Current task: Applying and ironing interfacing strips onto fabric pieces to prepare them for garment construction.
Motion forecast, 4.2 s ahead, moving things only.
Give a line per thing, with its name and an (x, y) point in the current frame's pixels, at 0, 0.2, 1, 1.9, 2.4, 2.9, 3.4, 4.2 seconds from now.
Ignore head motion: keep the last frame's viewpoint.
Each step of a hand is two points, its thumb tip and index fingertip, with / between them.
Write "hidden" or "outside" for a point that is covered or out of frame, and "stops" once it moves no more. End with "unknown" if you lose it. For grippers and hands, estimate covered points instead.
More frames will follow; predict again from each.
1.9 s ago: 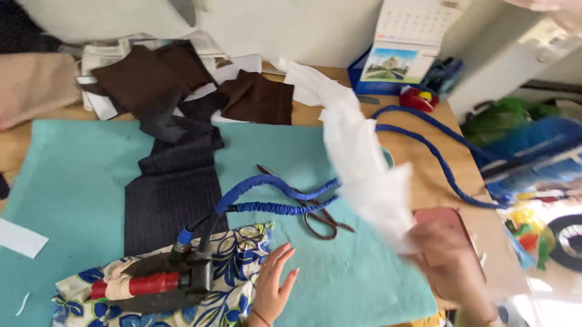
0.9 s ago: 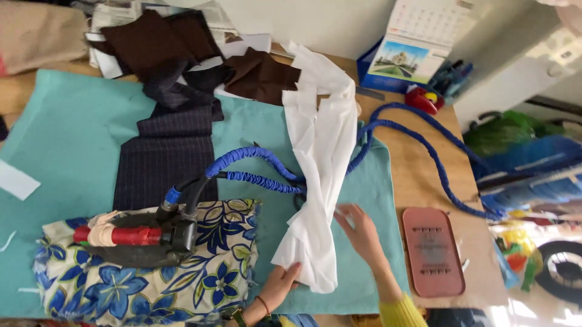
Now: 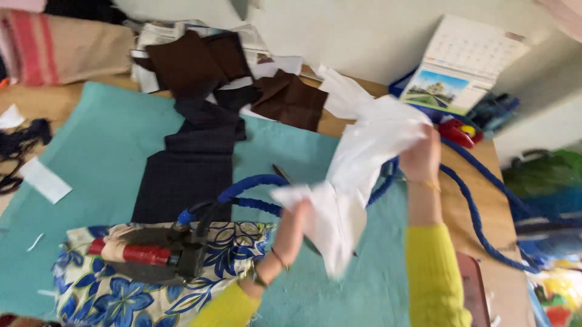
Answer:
large white interfacing fabric: (364, 154) (371, 158) (351, 201) (327, 201) stops
large tailor's scissors: (284, 177) (284, 177) (284, 177) (284, 177) (284, 177) (284, 177) (335, 241) (375, 255)
left hand: (308, 203)/(310, 205) (282, 162)/(282, 155) (343, 246)/(338, 246) (289, 231)/(292, 232) (273, 221)/(274, 220) (296, 264)/(306, 257) (290, 267)/(293, 258) (288, 261)/(295, 250)
right hand: (421, 129)/(413, 128) (484, 232)/(477, 220) outside outside outside outside (335, 240)/(338, 226) (401, 272)/(410, 261)

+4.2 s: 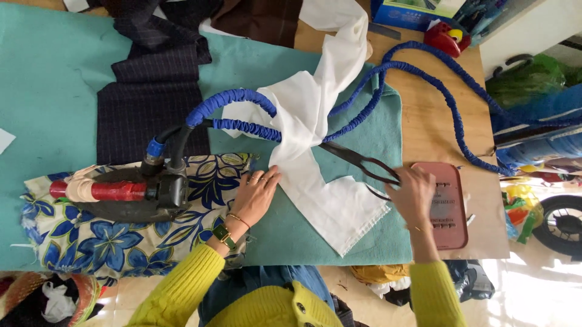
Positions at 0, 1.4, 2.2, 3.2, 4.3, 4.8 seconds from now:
large tailor's scissors: (362, 163) (434, 244) (328, 217) (394, 272) (399, 280) (392, 280)
left hand: (274, 186)/(280, 174) (278, 126)/(274, 132) (258, 101)/(255, 111) (330, 265)/(332, 246) (330, 258)/(334, 255) (333, 261)/(341, 255)
right hand: (386, 184)/(395, 172) (395, 260)/(408, 265) (322, 226)/(319, 211) (401, 286)/(396, 300) (430, 303)/(410, 295) (409, 294)/(385, 298)

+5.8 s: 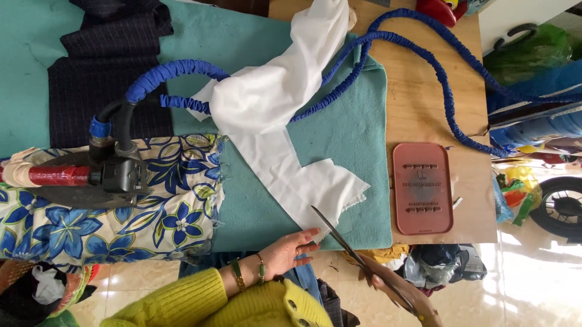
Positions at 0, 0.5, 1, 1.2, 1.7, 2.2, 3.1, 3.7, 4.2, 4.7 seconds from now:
large tailor's scissors: (356, 258) (347, 248) (332, 232) (328, 230) (327, 227) (329, 224) (323, 222) (319, 216) (302, 199) (298, 192)
left hand: (309, 239)/(319, 232) (308, 238)/(318, 232) (308, 238)/(318, 231) (309, 238)/(319, 232) (305, 238)/(311, 232) (273, 193)/(261, 159) (270, 191)/(261, 159) (282, 226)/(281, 196) stops
right hand: (372, 275)/(354, 254) (359, 268)/(347, 247) (345, 254)/(336, 231) (337, 248)/(325, 229) (338, 242)/(327, 227) (344, 246)/(334, 225) (334, 235)/(319, 219) (327, 232)/(322, 221) (311, 218)/(304, 202) (311, 216)/(303, 196)

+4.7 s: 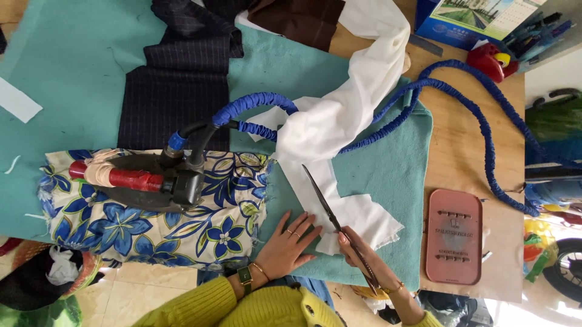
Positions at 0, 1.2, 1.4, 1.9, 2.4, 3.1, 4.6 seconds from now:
long white interfacing strip: hidden hidden hidden hidden (313, 206) (313, 206) (235, 241)
large tailor's scissors: (336, 224) (333, 218) (332, 219) (337, 219) (354, 168) (356, 163) (357, 189)
left hand: (316, 255)/(321, 227) (304, 213)/(300, 185) (304, 213)/(299, 184) (303, 212)/(300, 185) (317, 226)/(313, 198) (317, 222)/(313, 196) (203, 233)/(211, 234)
right hand: (347, 251)/(340, 228) (343, 235)/(330, 231) (339, 234)/(327, 226) (350, 234)/(334, 227) (363, 179)/(355, 163) (371, 174)/(356, 159) unknown

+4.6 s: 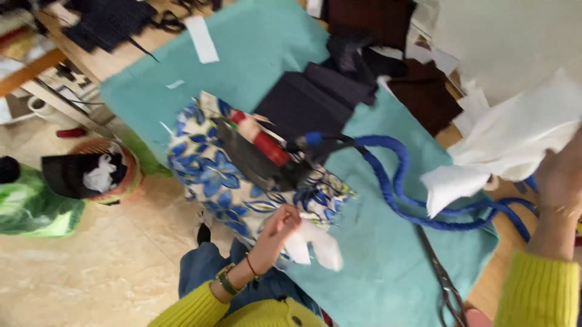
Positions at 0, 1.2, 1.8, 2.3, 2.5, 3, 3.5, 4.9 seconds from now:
long white interfacing strip: (314, 242) (193, 116) (183, 98) (176, 74) stops
steam iron with red handle: (259, 153) (253, 140) (338, 204) (372, 242) (362, 226) (341, 178) (341, 178) (301, 144)
blue floral press cloth: (241, 182) (241, 182) (241, 182) (241, 182) (256, 178) (284, 202) (402, 154) (400, 151)
left hand: (295, 219)/(298, 224) (171, 90)/(169, 92) (166, 61)/(168, 62) (221, 100)/(220, 87) (220, 111)/(215, 108) (237, 159)/(241, 159) (253, 98)/(256, 101) (241, 155)/(254, 131)

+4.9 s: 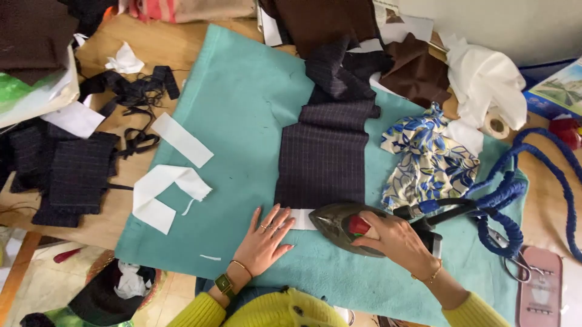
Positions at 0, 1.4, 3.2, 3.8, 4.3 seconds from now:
left hand: (294, 246)/(295, 219) (253, 235)/(250, 221) (311, 275)/(314, 280) (319, 276)/(321, 273) (310, 274)/(311, 274)
right hand: (356, 242)/(363, 223) (354, 240)/(362, 213) (530, 326)/(525, 325) outside/(555, 326) outside

